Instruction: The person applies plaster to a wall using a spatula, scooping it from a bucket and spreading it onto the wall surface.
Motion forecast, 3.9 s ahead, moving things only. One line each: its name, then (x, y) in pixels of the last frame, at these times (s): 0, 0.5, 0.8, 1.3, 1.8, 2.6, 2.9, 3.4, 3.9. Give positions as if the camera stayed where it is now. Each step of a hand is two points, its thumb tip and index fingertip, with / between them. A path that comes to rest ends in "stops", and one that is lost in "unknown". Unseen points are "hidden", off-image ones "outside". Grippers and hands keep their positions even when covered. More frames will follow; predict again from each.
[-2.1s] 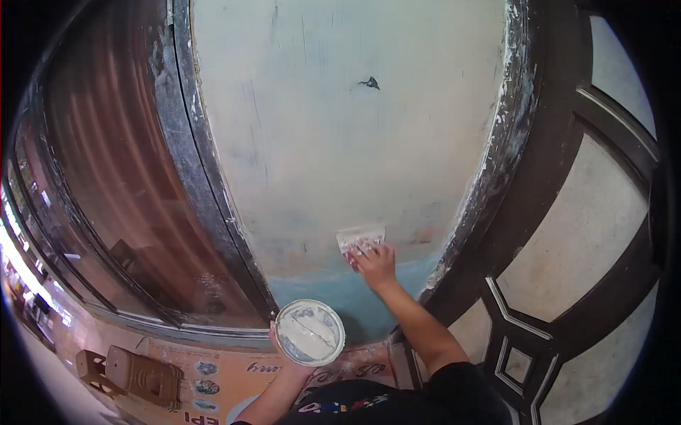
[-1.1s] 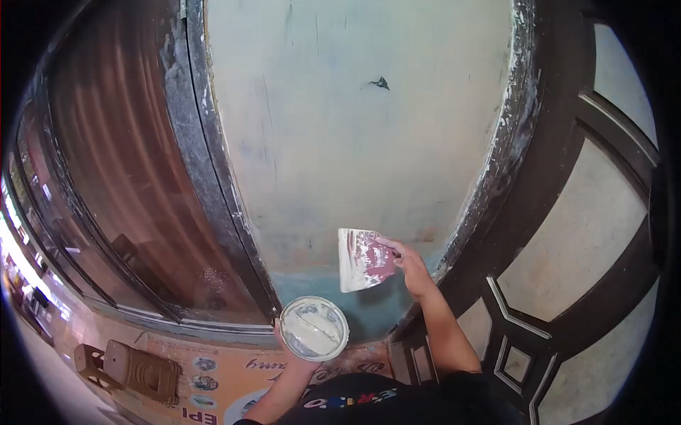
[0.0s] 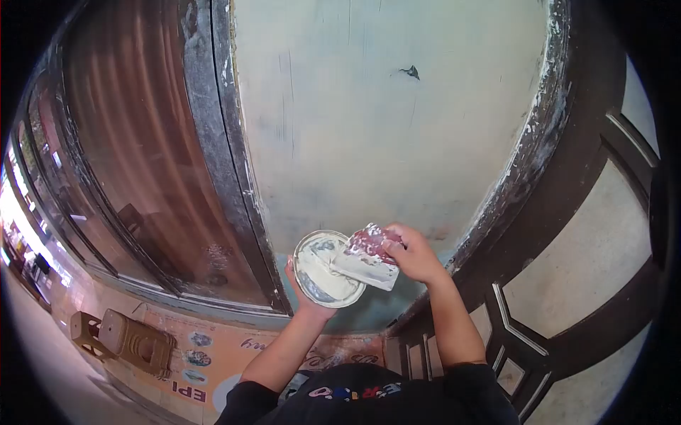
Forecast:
round container of white plaster: (328, 270) (339, 271) (339, 274) (333, 276) (331, 278) (327, 281) (323, 286) (316, 295) (318, 292)
red plaster-stained spatula: (368, 256) (452, 136) (440, 81) (449, 87) (440, 67) (426, 42) (388, 201) (374, 226) hidden
left hand: (290, 256)/(326, 238) (298, 258)/(333, 242) (298, 262)/(333, 246) (292, 266)/(326, 248) (289, 269)/(322, 250) (289, 270)/(320, 256) unknown
right hand: (384, 244)/(379, 240) (473, 148)/(475, 139) (464, 100)/(466, 83) (471, 107)/(473, 93) unknown

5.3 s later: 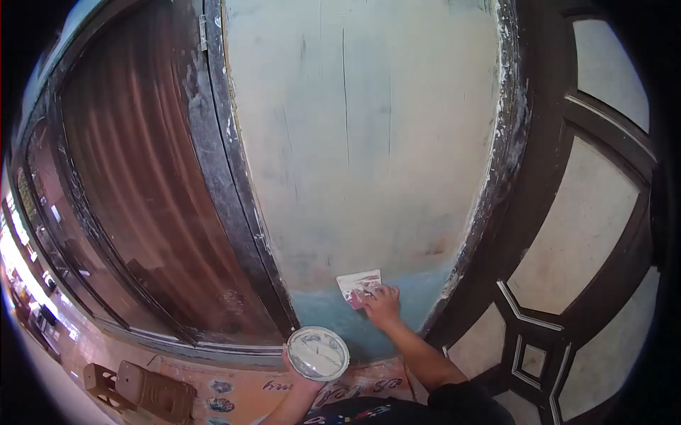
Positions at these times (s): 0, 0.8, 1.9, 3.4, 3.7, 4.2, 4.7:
round container of white plaster: (318, 354) hidden (357, 292) (340, 298) (324, 290) (312, 294) (306, 303)
red plaster-stained spatula: (360, 287) (383, 260) (394, 267) (357, 271) (334, 263) (364, 188) (367, 16)
right hand: (365, 305)/(361, 295) (396, 264)/(397, 253) (405, 278)/(408, 265) (374, 274)/(378, 262) (350, 266)/(352, 255) (378, 198)/(385, 178) (381, 30)/(392, 22)

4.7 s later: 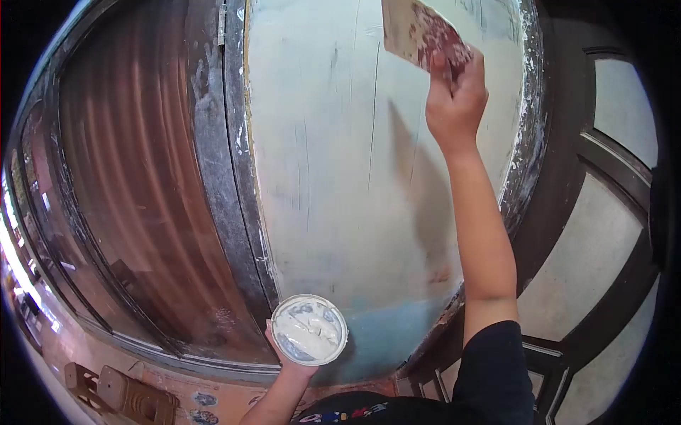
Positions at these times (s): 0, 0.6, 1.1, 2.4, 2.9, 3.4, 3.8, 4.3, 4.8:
round container of white plaster: (310, 329) (310, 332) (312, 334) (310, 340) (301, 352) (307, 357) (315, 355) (318, 356) (326, 356)
red plaster-stained spatula: (420, 35) (396, 22) (401, 16) (373, 181) (351, 307) (362, 292) (389, 194) (416, 28) (392, 226)
left hand: (266, 320)/(299, 302) (267, 324)/(301, 305) (269, 326)/(301, 308) (272, 329)/(302, 315) (262, 343)/(292, 327) (269, 350)/(298, 333) (275, 353)/(303, 333) (279, 352)/(307, 333) (289, 347)/(318, 332)
right hand: (435, 55)/(445, 47) (411, 40)/(418, 29) (420, 31)/(428, 21) (375, 210)/(368, 196) (352, 322)/(348, 314) (374, 307)/(366, 296) outside (427, 49)/(415, 33) (395, 248)/(388, 234)

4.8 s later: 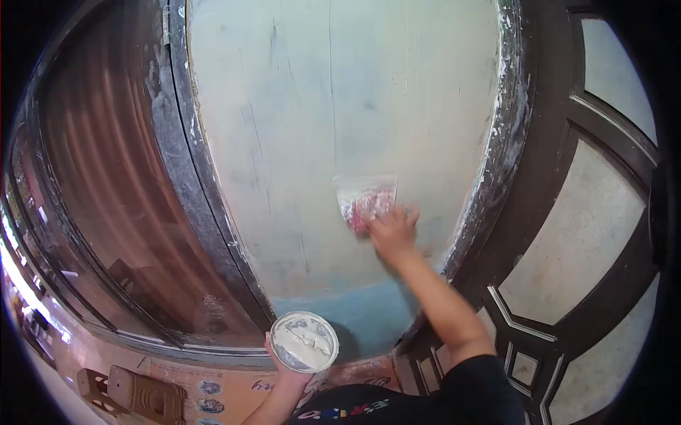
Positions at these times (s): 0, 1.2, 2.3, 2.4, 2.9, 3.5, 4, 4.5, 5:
round container of white plaster: (304, 342) (283, 342) (255, 345) (257, 348) (260, 347) (260, 325) (253, 325) (259, 324) (243, 328)
red plaster-stained spatula: (366, 202) (269, 5) (311, 293) (313, 303) (304, 292) (300, 286) (303, 302) (270, 302) (260, 313)
left hand: (265, 333)/(295, 317) (244, 339)/(271, 320) (223, 336)/(249, 323) (224, 339)/(250, 326) (225, 340)/(251, 325) (222, 318)/(252, 300) (216, 318)/(243, 299) (223, 315)/(250, 296) (209, 322)/(233, 302)
right hand: (371, 226)/(362, 212) (297, 31)/(276, 15) (316, 309)/(307, 301) (317, 319)/(309, 311) (313, 299)/(314, 289) (309, 297)/(316, 287) (322, 311)/(319, 302) (279, 301)/(279, 280) (285, 326)/(264, 306)

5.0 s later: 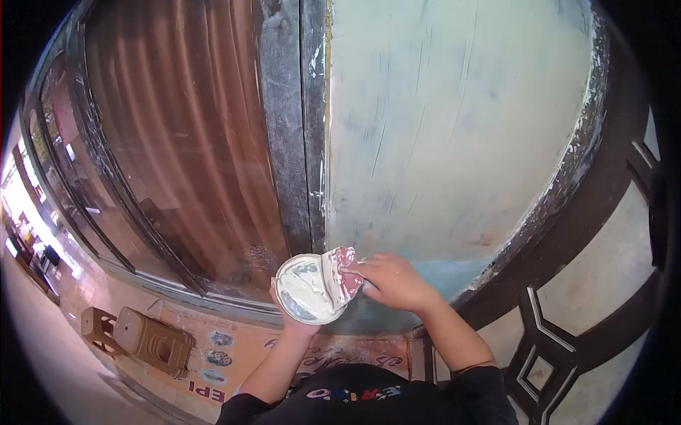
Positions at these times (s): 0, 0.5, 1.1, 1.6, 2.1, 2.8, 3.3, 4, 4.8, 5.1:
round container of white plaster: (312, 289) (317, 283) (318, 280) (324, 280) (325, 285) (329, 288) (327, 293) (336, 298) (343, 304) (349, 305)
red plaster-stained spatula: (342, 274) (353, 264) (398, 173) (405, 160) (403, 160) (437, 145) (424, 185) (402, 218) (400, 228) (416, 234)
left hand: (273, 279)/(306, 259) (275, 274)/(312, 254) (280, 270)/(314, 253) (285, 268)/(318, 252) (287, 272)/(322, 257) (292, 274)/(327, 261) (291, 280)/(324, 266) (301, 285)/(336, 273) (308, 291)/(340, 279) (315, 292)/(346, 280)
right hand: (366, 291)/(349, 268) (381, 274)/(375, 260) (417, 181)/(420, 188) (424, 164)/(430, 171) (424, 165)/(429, 175) (456, 153)/(460, 162) (444, 189)/(444, 195) (418, 226)/(423, 231) (415, 232)/(422, 239) (431, 237)/(438, 243)

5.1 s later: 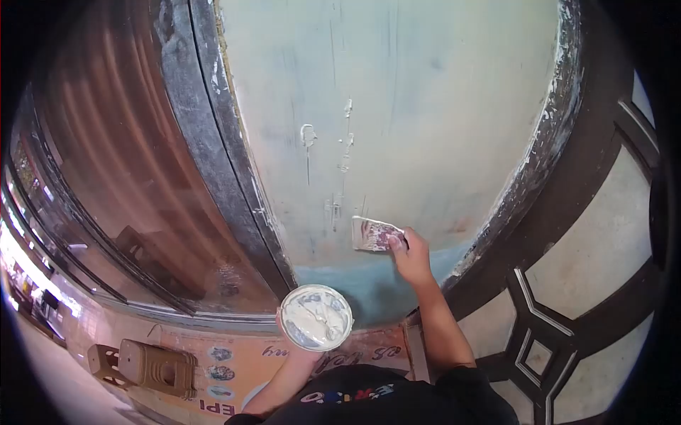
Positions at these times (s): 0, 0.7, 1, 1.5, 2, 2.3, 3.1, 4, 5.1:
round container of white plaster: (316, 318) (320, 313) (305, 310) (305, 312) (337, 336) (310, 354) (294, 367) hidden (272, 378)
red plaster-stained spatula: (376, 235) (419, 94) (399, 50) outside outside (336, 110) (337, 271) hidden (323, 279)
left hand: (279, 309)/(309, 292) (279, 305)/(313, 286) (264, 306)/(295, 283) (266, 311)/(294, 288) (297, 329)/(329, 311) (273, 344)/(305, 330) (258, 358)/(288, 344) unknown
right hand: (393, 236)/(403, 241) (449, 105)/(449, 92) unknown

